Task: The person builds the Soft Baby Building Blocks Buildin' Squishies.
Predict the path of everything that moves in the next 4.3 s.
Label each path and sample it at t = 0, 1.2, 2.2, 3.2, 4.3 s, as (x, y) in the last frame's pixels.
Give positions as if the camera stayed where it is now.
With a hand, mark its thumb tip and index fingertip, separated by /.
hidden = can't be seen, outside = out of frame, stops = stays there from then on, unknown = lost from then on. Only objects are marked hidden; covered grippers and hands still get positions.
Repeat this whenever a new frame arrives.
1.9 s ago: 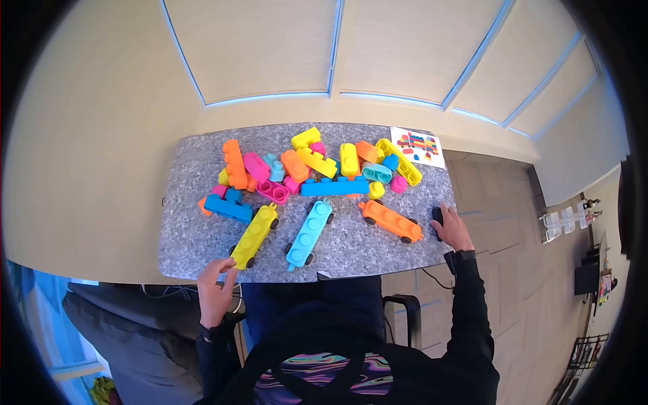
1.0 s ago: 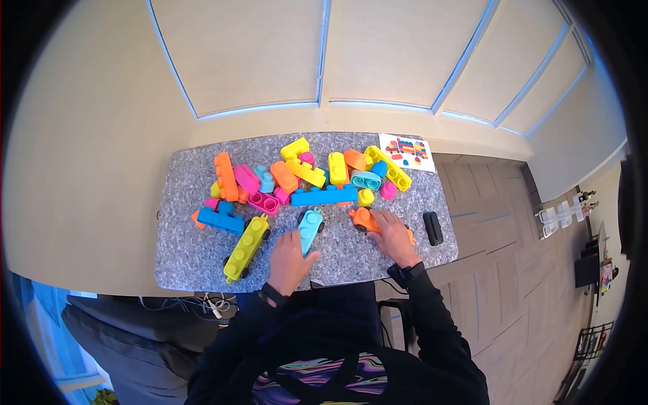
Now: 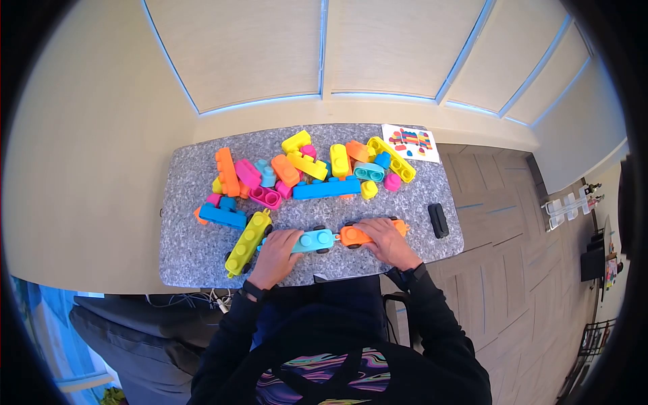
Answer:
yellow wheeled train base: (248, 243) (248, 238) (226, 252) (220, 250) (220, 250)
light blue wheeled train base: (306, 241) (288, 244) (284, 244) (285, 246) (295, 244)
long orange four-stud block: (228, 171) (228, 171) (228, 171) (226, 171) (276, 224)
left hand: (301, 253)/(302, 230) (254, 253)/(238, 236) (220, 266)/(216, 243) (237, 185)/(221, 182) (252, 256)/(245, 229)
right hand: (366, 244)/(356, 223) (306, 254)/(296, 235) (305, 252)/(293, 235) (307, 252)/(301, 230) (338, 229)/(345, 197)

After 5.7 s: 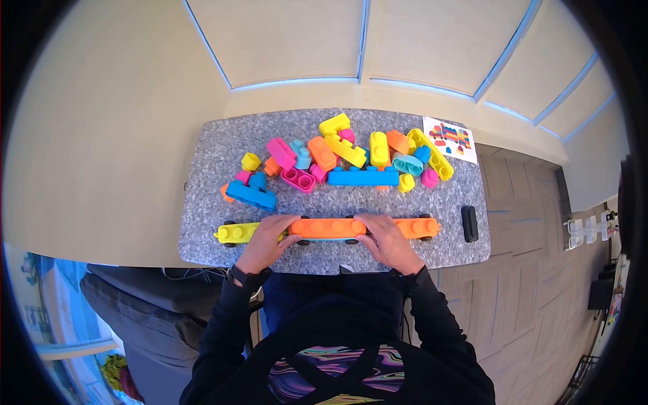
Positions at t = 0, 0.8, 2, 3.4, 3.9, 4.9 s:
blue three-stud block: (251, 195) (252, 197) (364, 209) (408, 225) stops
left hand: (298, 237)/(297, 214) (238, 195)/(226, 179) (342, 220)/(337, 205) (387, 240)/(395, 212) (381, 240)/(393, 212) (381, 237)/(389, 212)
right hand: (359, 236)/(358, 215) (364, 240)/(364, 215) (383, 224)/(396, 191) (424, 233)/(427, 215) stops

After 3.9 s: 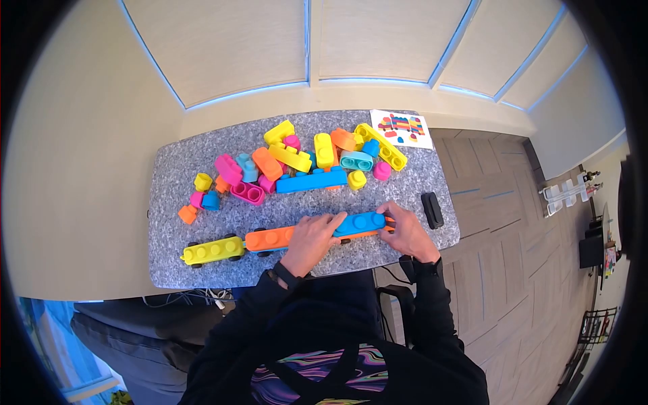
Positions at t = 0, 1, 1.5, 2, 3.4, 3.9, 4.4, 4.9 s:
small yellow one-stud block: (356, 180) (356, 180) (356, 180) (356, 180) (386, 221) stops
left hand: (337, 241)/(344, 211) (337, 238)/(341, 211) (339, 242)/(340, 214) (343, 237)/(336, 217) (338, 238)/(333, 216) (338, 238)/(333, 216) (338, 238)/(332, 216) (328, 229)/(323, 206)

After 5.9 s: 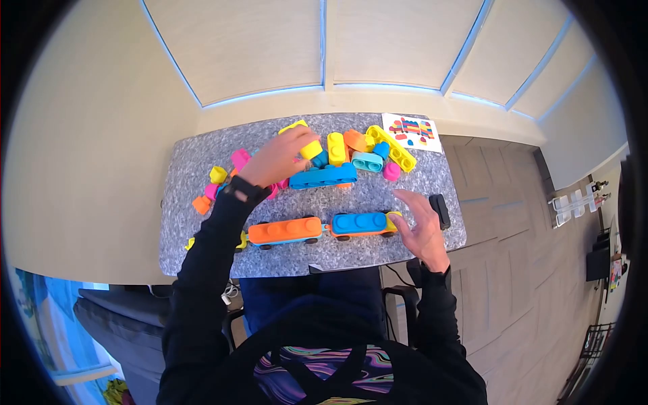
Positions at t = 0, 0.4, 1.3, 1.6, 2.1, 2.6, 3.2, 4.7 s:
yellow three-stud block: (308, 149) (319, 226) (291, 224) stops
small blue one-stud block: (225, 193) (225, 193) (225, 193) (225, 193) (225, 193) (227, 192) (240, 215) (253, 231)
left hand: (308, 162)/(317, 135) (288, 244)/(298, 210) (271, 239)/(267, 212) (274, 240)/(269, 212) (268, 236)/(265, 215) (231, 199)/(225, 185) (240, 226)/(235, 201) (243, 182)/(231, 169)
right hand: (392, 216)/(397, 192) (352, 218)/(344, 197) (316, 233)/(308, 205) (316, 234)/(308, 207) stops

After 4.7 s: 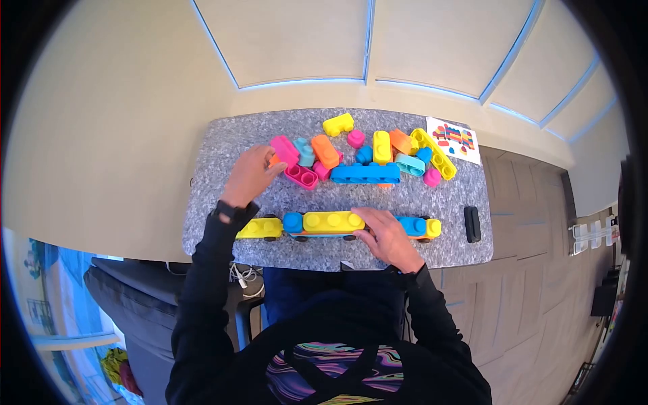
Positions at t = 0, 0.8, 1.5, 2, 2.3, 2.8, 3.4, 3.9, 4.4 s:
yellow wheeled train base: (257, 229) (257, 229) (244, 235) stops
pink three-stud block: (285, 152) (244, 171) (246, 225) stops
small pink one-stud block: (247, 175) (247, 175) (247, 175) (247, 175) (247, 175) (252, 174) (218, 226) stops
left hand: (285, 170)/(273, 155) (223, 183)/(217, 166) (231, 233)/(229, 215) (232, 234)/(230, 218) (232, 179)/(228, 173) (255, 181)/(246, 168) (220, 237)/(220, 217) (225, 235)/(225, 219) (226, 238)/(225, 219)
right hand: (357, 232)/(355, 207) (327, 230)/(324, 204) (272, 231)/(266, 217) (276, 230)/(269, 217) stops

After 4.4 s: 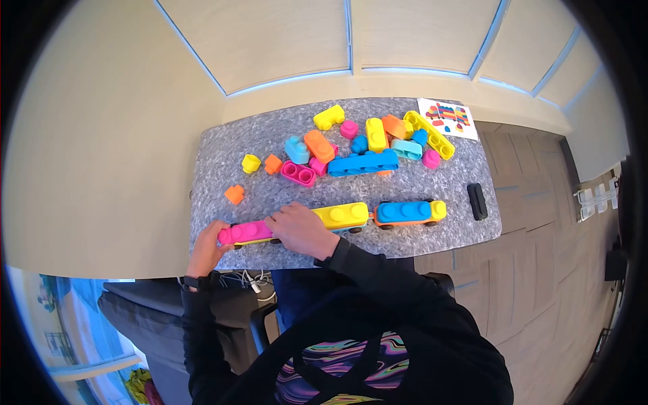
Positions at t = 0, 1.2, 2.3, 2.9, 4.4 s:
orange two-stud block: (319, 146) (319, 146) (403, 191) (407, 206) (403, 209)
left hand: (232, 246)/(227, 227) (271, 182)/(272, 167) (400, 205)/(403, 175) (409, 220)/(404, 197) (399, 223)/(397, 198)
right hand: (277, 232)/(274, 223) (375, 249)/(383, 251) (436, 219)/(440, 211) (419, 216)/(421, 196) (420, 217)/(420, 200)

